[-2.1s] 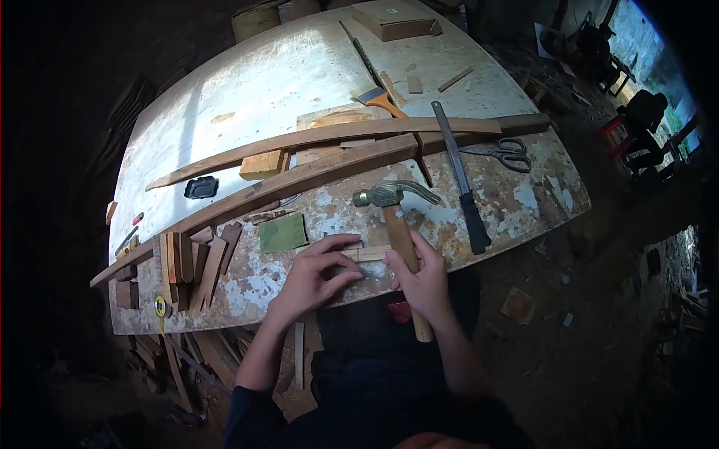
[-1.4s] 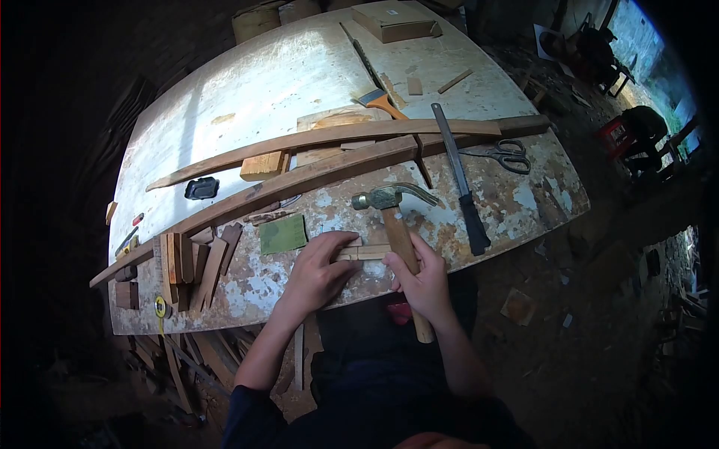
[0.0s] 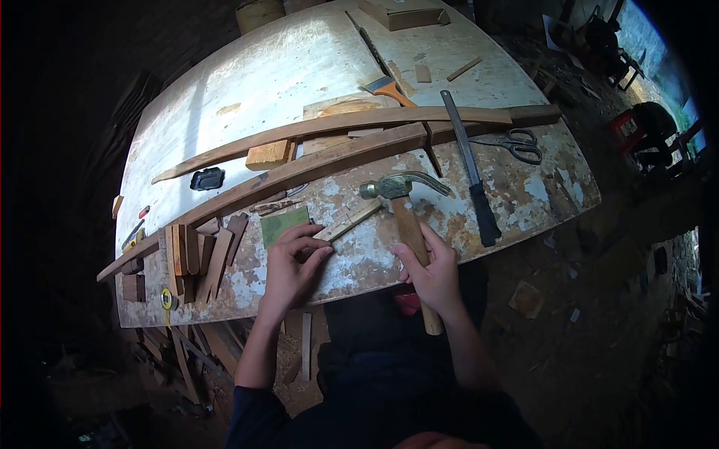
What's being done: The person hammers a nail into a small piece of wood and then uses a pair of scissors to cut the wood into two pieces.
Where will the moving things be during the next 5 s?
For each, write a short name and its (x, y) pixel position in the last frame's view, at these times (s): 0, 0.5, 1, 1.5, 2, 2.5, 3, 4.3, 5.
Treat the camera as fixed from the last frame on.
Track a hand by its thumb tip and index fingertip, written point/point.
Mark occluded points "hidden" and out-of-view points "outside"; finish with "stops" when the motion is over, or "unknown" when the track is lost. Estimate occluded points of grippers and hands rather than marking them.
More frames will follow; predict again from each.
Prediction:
claw hammer with wooden handle: (410, 231) (410, 231) (410, 230) (411, 230) (410, 230) (411, 230) (410, 230) (440, 237) (449, 230)
small wood strip with protruding nail: (347, 223) (359, 236) (360, 236) (354, 239) (356, 238) (356, 239) (358, 239) (352, 239) (352, 239)
left hand: (327, 252)/(326, 245) (335, 260)/(336, 253) (345, 253)/(347, 244) (381, 236)/(387, 225) (386, 234)/(393, 222) (388, 231)/(392, 221) (390, 231)/(390, 223) (387, 233)/(381, 201) (389, 234)/(382, 202)
right hand: (398, 247)/(402, 223) (397, 247)/(403, 221) (397, 248)/(404, 221) (399, 247)/(406, 220) (398, 247)/(406, 221) (398, 247)/(405, 222) (398, 247)/(406, 219) (447, 264)/(448, 227) (448, 257)/(451, 219)

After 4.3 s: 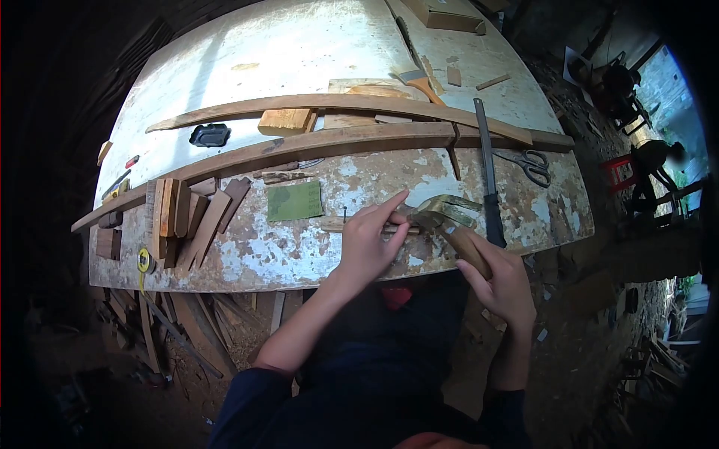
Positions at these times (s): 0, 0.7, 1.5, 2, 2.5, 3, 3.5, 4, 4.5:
claw hammer with wooden handle: (461, 239) (472, 233) (503, 237) (457, 249) (477, 250) (458, 239) (431, 225) stops
left hand: (404, 226)/(407, 192) (405, 227)/(407, 193) (406, 240)/(394, 175) (408, 239)/(394, 173) (407, 239)/(393, 172) (420, 243)/(404, 190) (411, 231)/(407, 204) (410, 230)/(405, 204) (406, 225)/(407, 209)
right hand: (463, 266)/(470, 230) (466, 260)/(476, 224) (485, 263)/(501, 235) (453, 272)/(467, 243) (465, 272)/(484, 247) (447, 264)/(458, 240) (422, 237)/(418, 222) (423, 235)/(419, 223) (424, 236)/(423, 218)

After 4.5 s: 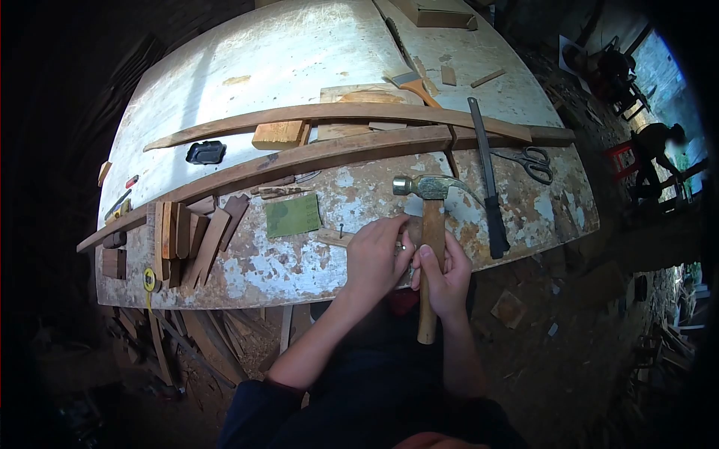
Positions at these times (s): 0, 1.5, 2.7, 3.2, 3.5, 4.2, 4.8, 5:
claw hammer with wooden handle: (433, 233) (446, 236) (426, 284) (419, 283) (411, 279) (425, 272) (474, 231) (470, 229)
small wood strip with protruding nail: (365, 244) (328, 240) (370, 227) (356, 224) (353, 225) (336, 224) (370, 250) (354, 256)
left hand: (406, 235)/(405, 218) (295, 257)/(282, 228) (343, 178)/(367, 189) (317, 173)/(342, 193) (306, 173)/(334, 191) (277, 182)/(305, 193) (355, 242)/(353, 231) (420, 240)/(420, 214)
right hand: (424, 246)/(423, 226) (437, 246)/(432, 234) (421, 313)/(429, 268) (413, 311)/(424, 268) (409, 306)/(418, 265) (417, 302)/(431, 259) (464, 241)/(479, 212) (461, 238)/(476, 210)

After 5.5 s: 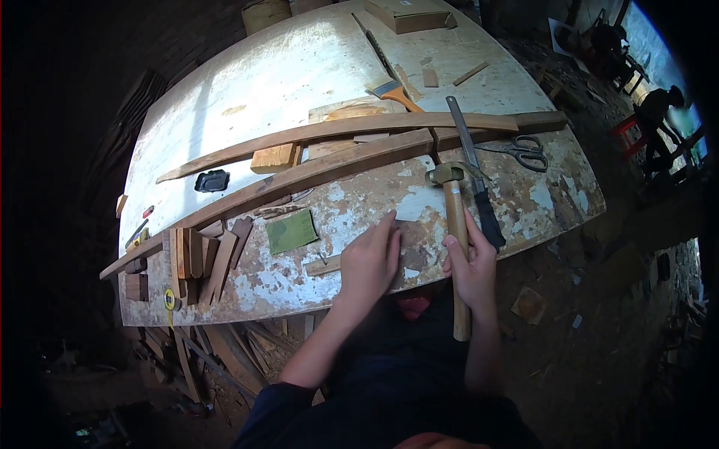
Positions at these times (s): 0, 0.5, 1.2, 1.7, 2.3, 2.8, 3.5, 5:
small wood strip with protruding nail: (337, 264) (343, 262) (339, 263) (339, 263) (341, 262) (344, 260) (354, 257) (373, 242)
left hand: (395, 235)/(393, 213) (390, 240)/(388, 212) (385, 246)/(390, 228) (387, 241)/(390, 229) (386, 233)/(389, 224) (385, 230)/(385, 219) (322, 261)/(308, 236) (366, 275)/(352, 257)

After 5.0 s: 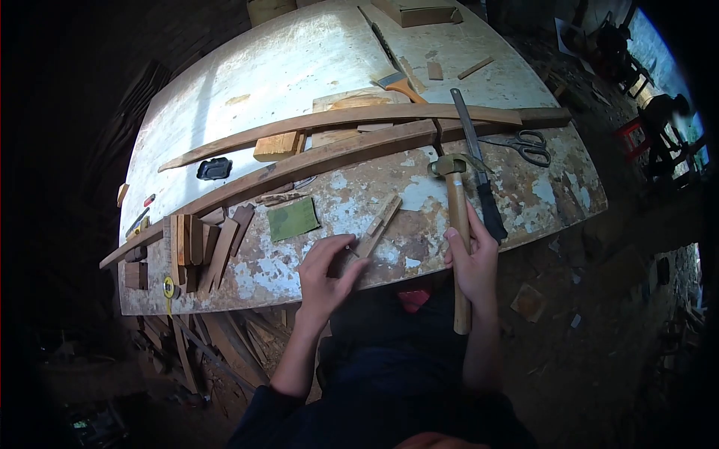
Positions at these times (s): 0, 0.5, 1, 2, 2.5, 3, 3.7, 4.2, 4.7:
small wood strip with protruding nail: (375, 230) (390, 233) (403, 230) stops
left hand: (367, 263)/(354, 244) (363, 263)/(353, 248) (373, 247)/(369, 228) (361, 205)/(353, 201) (354, 213)/(351, 210) (354, 240)/(359, 230) (357, 239)/(358, 232) (365, 236)/(365, 231) (364, 237)/(365, 232)

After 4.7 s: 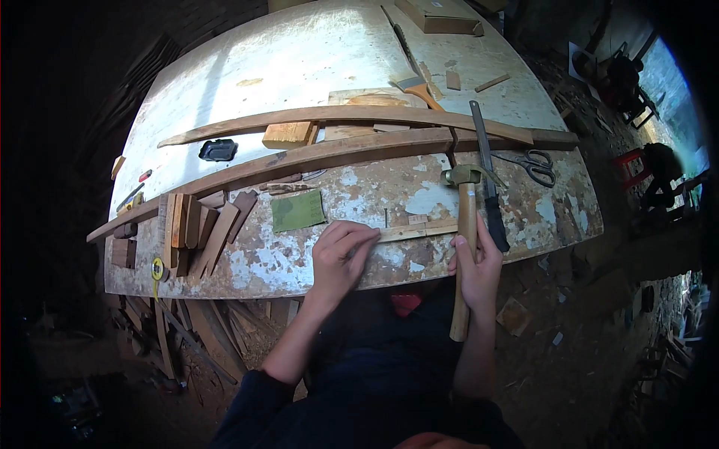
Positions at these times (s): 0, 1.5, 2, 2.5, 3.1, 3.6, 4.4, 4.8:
claw hammer with wooden handle: (467, 228) (416, 276) (416, 271) (432, 277) (408, 278) (433, 277) (441, 209) (442, 207)
small wood strip with protruding nail: (415, 230) (392, 235) (391, 237) (395, 235) (407, 227) (398, 236) (408, 235) (410, 234)
left hand: (373, 237)/(375, 232) (367, 243)/(362, 201) (381, 249)/(363, 196) (380, 250)/(359, 195) (378, 249)/(360, 197) (381, 254)/(373, 210) (401, 243)/(394, 227) (396, 238)/(394, 222)
right hand: (457, 237)/(472, 210) (412, 312)/(421, 270) (414, 309)/(424, 267) (424, 317)/(433, 269) (405, 309)/(413, 279) (416, 307)/(434, 266) (436, 234)/(445, 198) (438, 228)/(445, 195)

